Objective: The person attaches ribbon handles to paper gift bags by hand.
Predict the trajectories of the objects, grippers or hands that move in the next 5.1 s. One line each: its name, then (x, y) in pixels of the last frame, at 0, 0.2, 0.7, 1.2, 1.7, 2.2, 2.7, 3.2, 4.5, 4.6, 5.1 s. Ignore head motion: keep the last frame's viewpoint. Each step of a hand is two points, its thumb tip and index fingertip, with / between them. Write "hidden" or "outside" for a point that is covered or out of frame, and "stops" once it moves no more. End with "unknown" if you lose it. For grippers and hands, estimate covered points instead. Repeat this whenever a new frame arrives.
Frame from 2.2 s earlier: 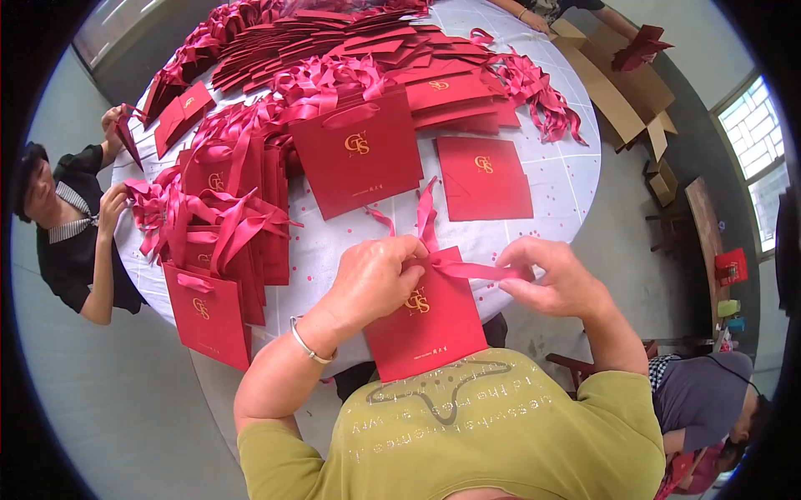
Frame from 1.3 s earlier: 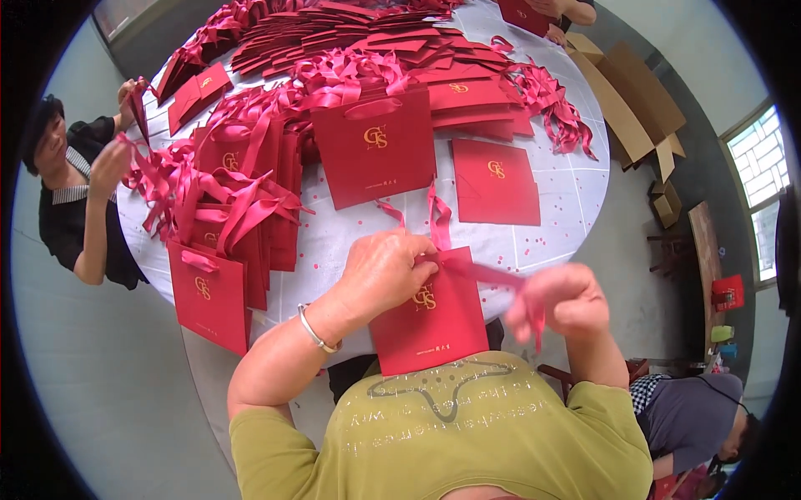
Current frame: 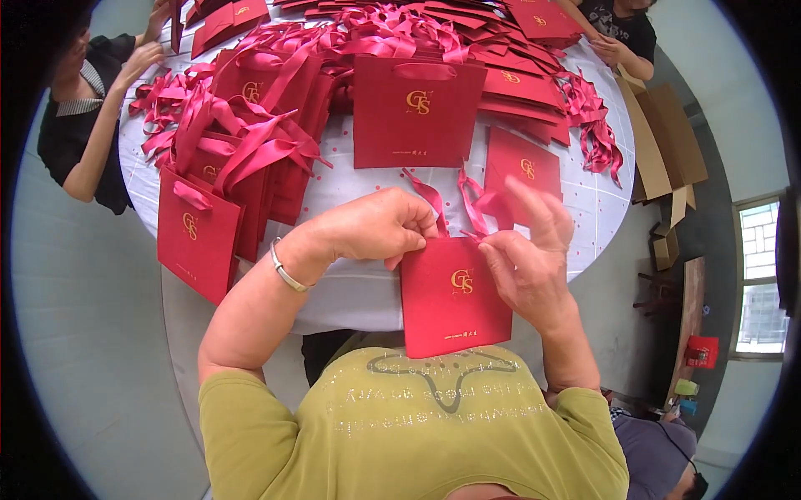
red paper gift bag: (456, 296) (455, 296) (449, 299) (439, 303) (459, 307) (472, 310) (465, 307) (465, 299) (511, 207) (517, 121) (413, 128)
pink satin ribbon: (478, 225) (471, 232) (476, 226) (477, 225) (449, 249) (498, 261) (487, 260) (483, 241) (548, 158) (561, 72) (427, 86)
left hand: (421, 245)/(429, 244) (421, 244)/(427, 245) (426, 245)/(428, 247) (430, 243)/(428, 244) (430, 249)/(432, 245) (449, 281)/(455, 268) (442, 276)/(441, 266) (436, 259)/(432, 262) (400, 159)/(386, 143) (366, 123)/(347, 106) (419, 180)/(417, 169)
right hand: (489, 247)/(499, 244) (473, 254)/(483, 247) (451, 260)/(460, 254) (448, 256)/(455, 260) (449, 263)/(456, 245) (452, 269)/(435, 253) (440, 261)/(434, 231) (439, 219)/(453, 193) (556, 201)/(560, 182) (570, 126)/(577, 106) (508, 185)/(531, 154)

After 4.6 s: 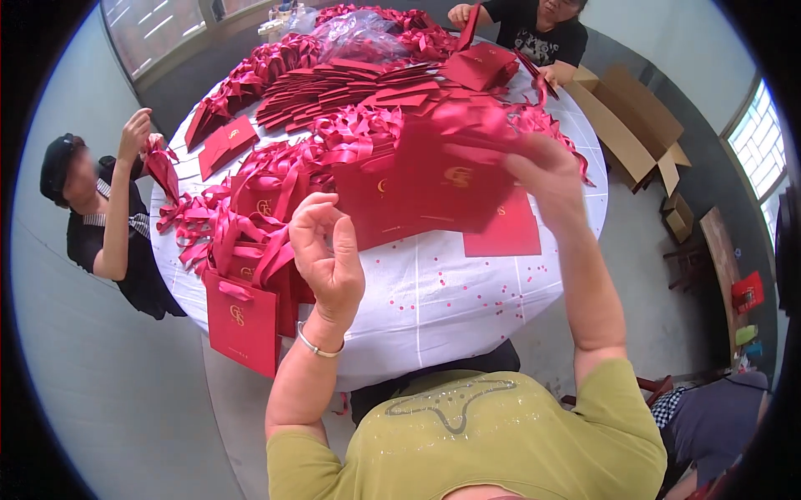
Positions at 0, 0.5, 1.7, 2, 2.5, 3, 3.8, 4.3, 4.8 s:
red paper gift bag: (453, 177) (388, 209) stops
pink satin ribbon: (471, 125) (384, 176) stops
red paper gift bag: (503, 227) (492, 224) (481, 288) (483, 305) (464, 300) (455, 312) (462, 316) (461, 320) (464, 323)
pink satin ribbon: hidden hidden (554, 174) (550, 168) (509, 196) (513, 223) (516, 221) (518, 225) (525, 217)
left hand: (348, 217)/(331, 209) (405, 248)/(401, 240) (465, 282)/(465, 249) (468, 288)/(467, 262) (445, 275)/(439, 266) (447, 278)/(448, 274) (453, 279)/(472, 269) (453, 283)/(470, 275) (463, 284)/(472, 273)
right hand: (501, 161)/(502, 141) (484, 227)/(496, 194) (558, 183)/(555, 176) (549, 182)/(546, 179) (481, 249)/(478, 241) (477, 280)/(478, 273) (492, 276)/(492, 267) (480, 281)/(479, 273) (476, 273)/(484, 264)

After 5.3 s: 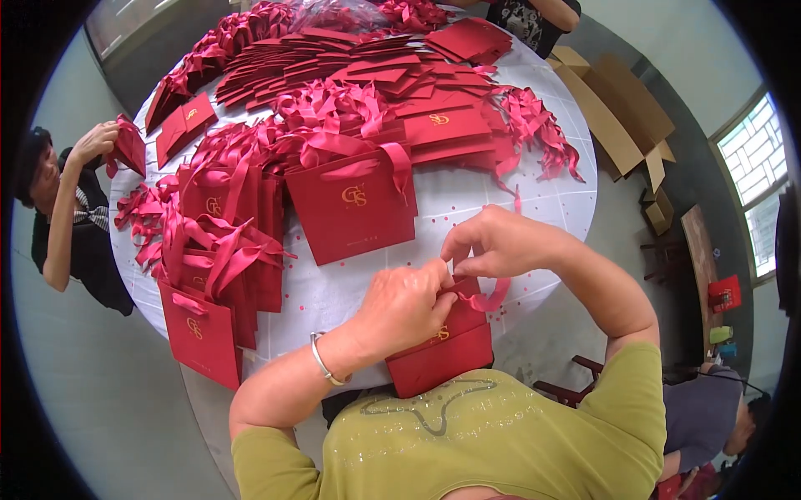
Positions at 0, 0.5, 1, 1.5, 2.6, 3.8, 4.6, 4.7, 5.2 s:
pink satin ribbon: (498, 292) (500, 297) (500, 295) (482, 304) (489, 281) (444, 265) (444, 266) (445, 264) (444, 255)
left hand: (449, 298)/(441, 284) (452, 303)/(445, 292) (449, 302)/(442, 292) (449, 301)/(442, 290) (414, 293)/(433, 282) (392, 300)/(406, 301) stops
right hand: (466, 271)/(449, 260) (468, 293)/(448, 285) (452, 293)/(438, 280) (452, 219)/(446, 203) (557, 290)/(562, 270) (428, 306)/(425, 298) (420, 311)/(423, 308) (418, 309)/(423, 306) (411, 308)/(418, 303)

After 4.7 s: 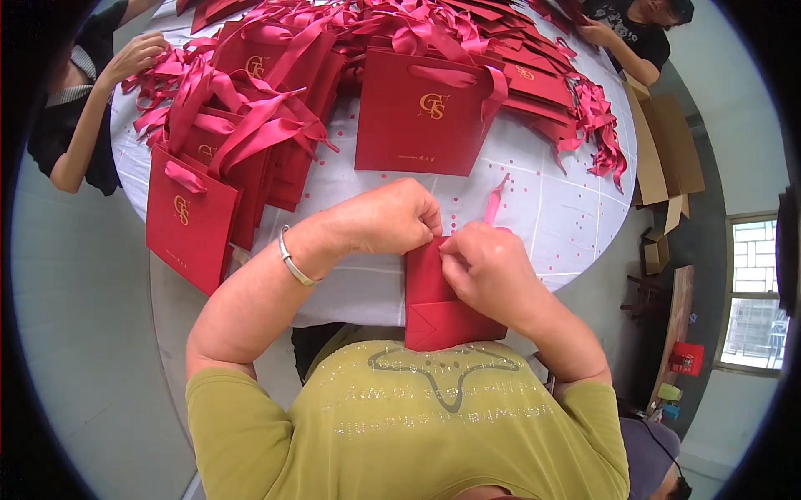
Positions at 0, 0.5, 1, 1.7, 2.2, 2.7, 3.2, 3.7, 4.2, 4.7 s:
red paper gift bag: (448, 295) (453, 297) (468, 306) (470, 306) (468, 307) (468, 305) (467, 304) (466, 301) (473, 300) (544, 248)
pink satin ribbon: (493, 216) (493, 207) (496, 270) (490, 279) (458, 269) (463, 269) (461, 264) (473, 262) (488, 255) (568, 185)
left hand: (426, 237)/(431, 241) (422, 238)/(427, 238) (444, 265)/(437, 252) (444, 272)/(452, 269) (439, 268)/(440, 265) (441, 270)/(449, 253) (438, 273)/(446, 257) (438, 266)/(442, 245) (455, 247)/(460, 234) (452, 196)/(452, 191)
right hand: (448, 255)/(455, 252) (440, 251)/(448, 248) (450, 249)/(438, 238) (441, 221)/(449, 203) (474, 159)/(476, 157) (489, 195)/(493, 193) (481, 162)/(483, 158) (530, 260)/(530, 262) (512, 319)/(530, 296) (513, 284)/(517, 276)

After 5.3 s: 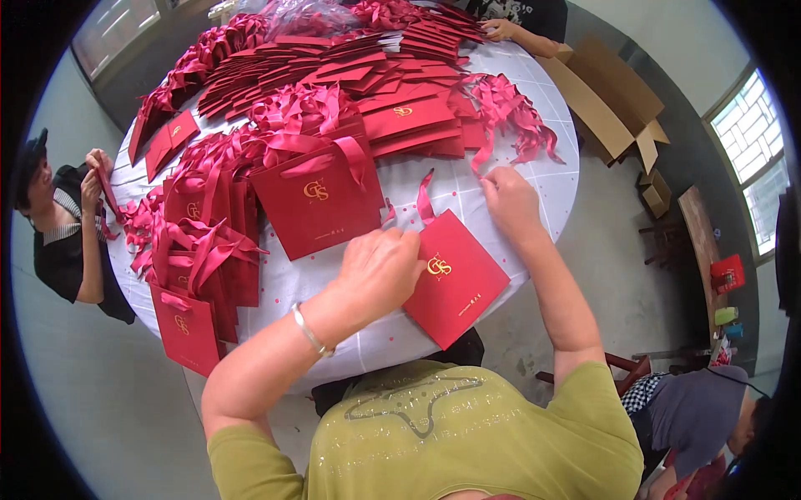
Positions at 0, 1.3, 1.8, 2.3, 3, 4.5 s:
red paper gift bag: (448, 278) (425, 313) (428, 316) (428, 317) (428, 324) (428, 332)
pink satin ribbon: (424, 204) (432, 230) (434, 231) (433, 229) (431, 231) (446, 246)
pink satin ribbon: (483, 156) (478, 212) (482, 204) (481, 204) (483, 208) (464, 304)
left hand: (417, 266)/(408, 250) (408, 269)/(417, 269) (422, 272)/(428, 273) (423, 272)/(435, 268) (424, 274)/(435, 271) (437, 287)/(425, 282)
right hand: (483, 184)/(491, 184) (447, 283)/(449, 271) (453, 272)/(457, 265) (454, 271)/(456, 266) (442, 284)/(444, 275) (451, 201)/(456, 195)

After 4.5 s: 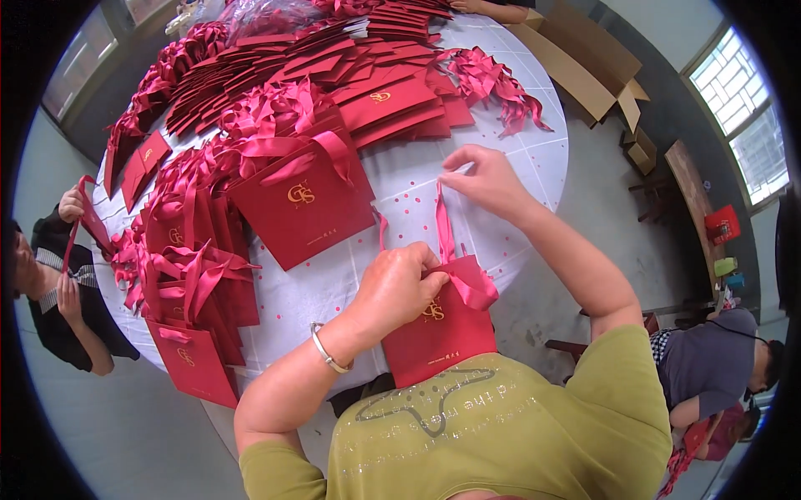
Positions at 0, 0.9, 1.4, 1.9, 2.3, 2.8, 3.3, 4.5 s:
pink satin ribbon: (446, 231) (431, 225) (428, 226) (418, 225) (412, 223) (413, 224) (410, 220) (426, 241)
pink satin ribbon: (471, 287) (481, 262) (438, 245) (426, 241) (418, 241) (421, 242) (421, 231) (414, 288)
left hand: (441, 275)/(428, 271) (426, 269)/(424, 260) (394, 279)/(399, 272) (376, 286)/(389, 280) (377, 290)/(388, 285) (381, 289)/(389, 282) (381, 291)/(389, 285) (386, 305)/(370, 297)
right hand: (444, 183)/(448, 176) (527, 310)/(507, 251) (431, 278)/(438, 266) (425, 269)/(420, 257) (412, 280)/(404, 268) (405, 292)/(405, 287) (394, 288)/(402, 282) (391, 204)/(403, 182)

